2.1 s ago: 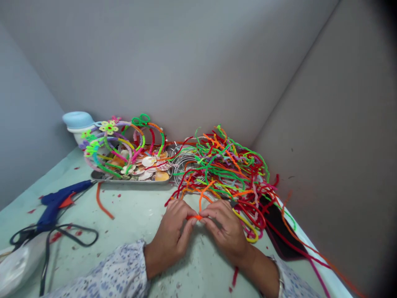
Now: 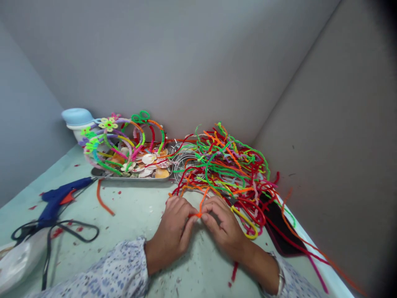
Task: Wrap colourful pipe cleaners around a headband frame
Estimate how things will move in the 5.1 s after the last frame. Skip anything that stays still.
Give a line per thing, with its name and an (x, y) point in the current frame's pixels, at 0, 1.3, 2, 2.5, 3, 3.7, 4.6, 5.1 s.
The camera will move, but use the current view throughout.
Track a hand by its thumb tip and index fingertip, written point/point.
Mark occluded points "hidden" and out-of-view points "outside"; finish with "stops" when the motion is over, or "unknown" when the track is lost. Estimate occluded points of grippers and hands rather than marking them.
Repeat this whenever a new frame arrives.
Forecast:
orange pipe cleaner: (202, 202) (203, 203) (199, 214) (199, 219) (205, 241) (219, 234) (219, 208) (216, 205)
left hand: (194, 218)/(199, 220) (190, 212)/(195, 215) (189, 208)/(193, 210) (194, 217)/(198, 221) stops
right hand: (205, 214)/(203, 218) (213, 211)/(212, 208) (210, 222)/(201, 217) (206, 214)/(202, 211) (203, 219)/(202, 216) (204, 217)/(204, 218) (202, 217)/(202, 216) (203, 216)/(201, 216)

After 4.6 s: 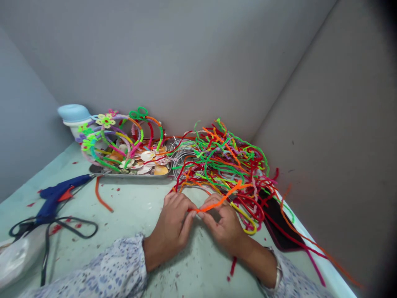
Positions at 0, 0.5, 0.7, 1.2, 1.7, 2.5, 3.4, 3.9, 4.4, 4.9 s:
orange pipe cleaner: (218, 204) (215, 201) (212, 198) (210, 196) (207, 195) (204, 193) (198, 197) stops
right hand: (201, 213)/(201, 212) (202, 212)/(200, 212) (203, 210)/(202, 215) (203, 207)/(205, 215) (204, 207)/(207, 218) (202, 212)/(203, 209) stops

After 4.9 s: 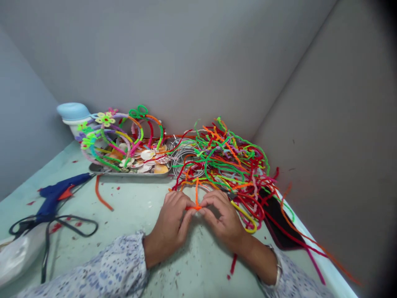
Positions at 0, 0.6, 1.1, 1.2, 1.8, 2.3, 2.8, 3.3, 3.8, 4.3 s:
orange pipe cleaner: (197, 197) (197, 198) (197, 197) (197, 196) (195, 196) (194, 197) (196, 200) (197, 211) (201, 221) (202, 227)
right hand: (201, 209)/(201, 207) (202, 208)/(202, 209) (204, 208)/(202, 209) (206, 206)/(203, 203) (205, 206)/(201, 205) (214, 205)/(213, 206) (199, 223)/(195, 197) (203, 217)/(201, 206) (204, 216)/(200, 209) (210, 205)/(206, 202)

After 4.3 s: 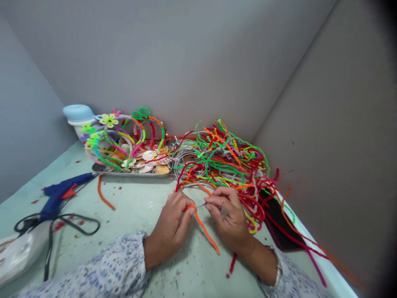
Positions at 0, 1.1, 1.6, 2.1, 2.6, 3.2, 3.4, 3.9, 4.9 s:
orange pipe cleaner: (202, 226) (200, 226) (204, 226) (207, 232) (216, 206) (212, 197) (213, 197) (211, 194) (209, 193)
right hand: (210, 205)/(206, 201) (210, 203)/(207, 203) (205, 210)/(201, 205) (204, 209)/(201, 205) (205, 208)/(202, 208) (202, 208)/(202, 210) (203, 207)/(203, 209) (204, 204)/(205, 214) (203, 208)/(205, 205)

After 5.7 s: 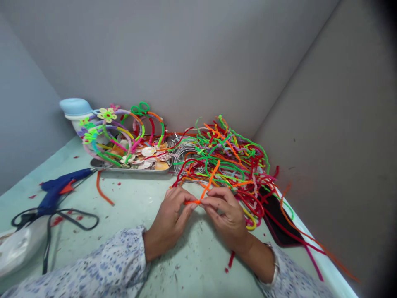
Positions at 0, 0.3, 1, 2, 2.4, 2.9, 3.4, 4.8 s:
orange pipe cleaner: (207, 186) (204, 189) (201, 193) (199, 196) (197, 199) (197, 202) (199, 204) (197, 210)
right hand: (207, 204)/(201, 202) (206, 203)/(200, 202) (204, 204)/(200, 203) (203, 205)/(201, 205) (201, 206)/(199, 209) (201, 206)/(200, 209) (203, 202)/(202, 212) (205, 204)/(202, 199)

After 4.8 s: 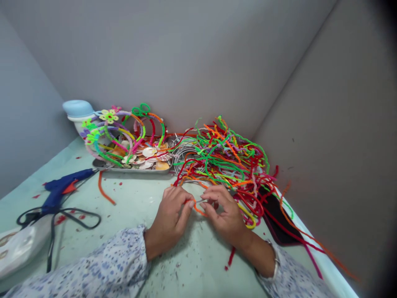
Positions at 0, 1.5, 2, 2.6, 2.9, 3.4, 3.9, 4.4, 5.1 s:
metal headband frame: (194, 194) (194, 193) (194, 193) (193, 193) (193, 194) (194, 192) (195, 188) (203, 185) (212, 181)
orange pipe cleaner: (197, 209) (216, 207) (214, 201) (211, 193) (209, 193) (209, 191) (219, 187) (224, 182) (239, 173)
left hand: (192, 202)/(195, 207) (195, 205)/(198, 208) (195, 204)/(198, 208) (195, 206)/(197, 209) (196, 209)/(196, 210) (195, 208)/(197, 204) (180, 188)/(186, 181) (178, 180)/(184, 180) (175, 181)/(178, 179)
right hand: (205, 203)/(202, 199) (204, 206)/(199, 203) (203, 204)/(200, 207) (203, 201)/(205, 211) (202, 202)/(207, 214) (203, 198)/(206, 211) (217, 186)/(218, 195) (225, 180)/(227, 188) (239, 169)/(243, 183)

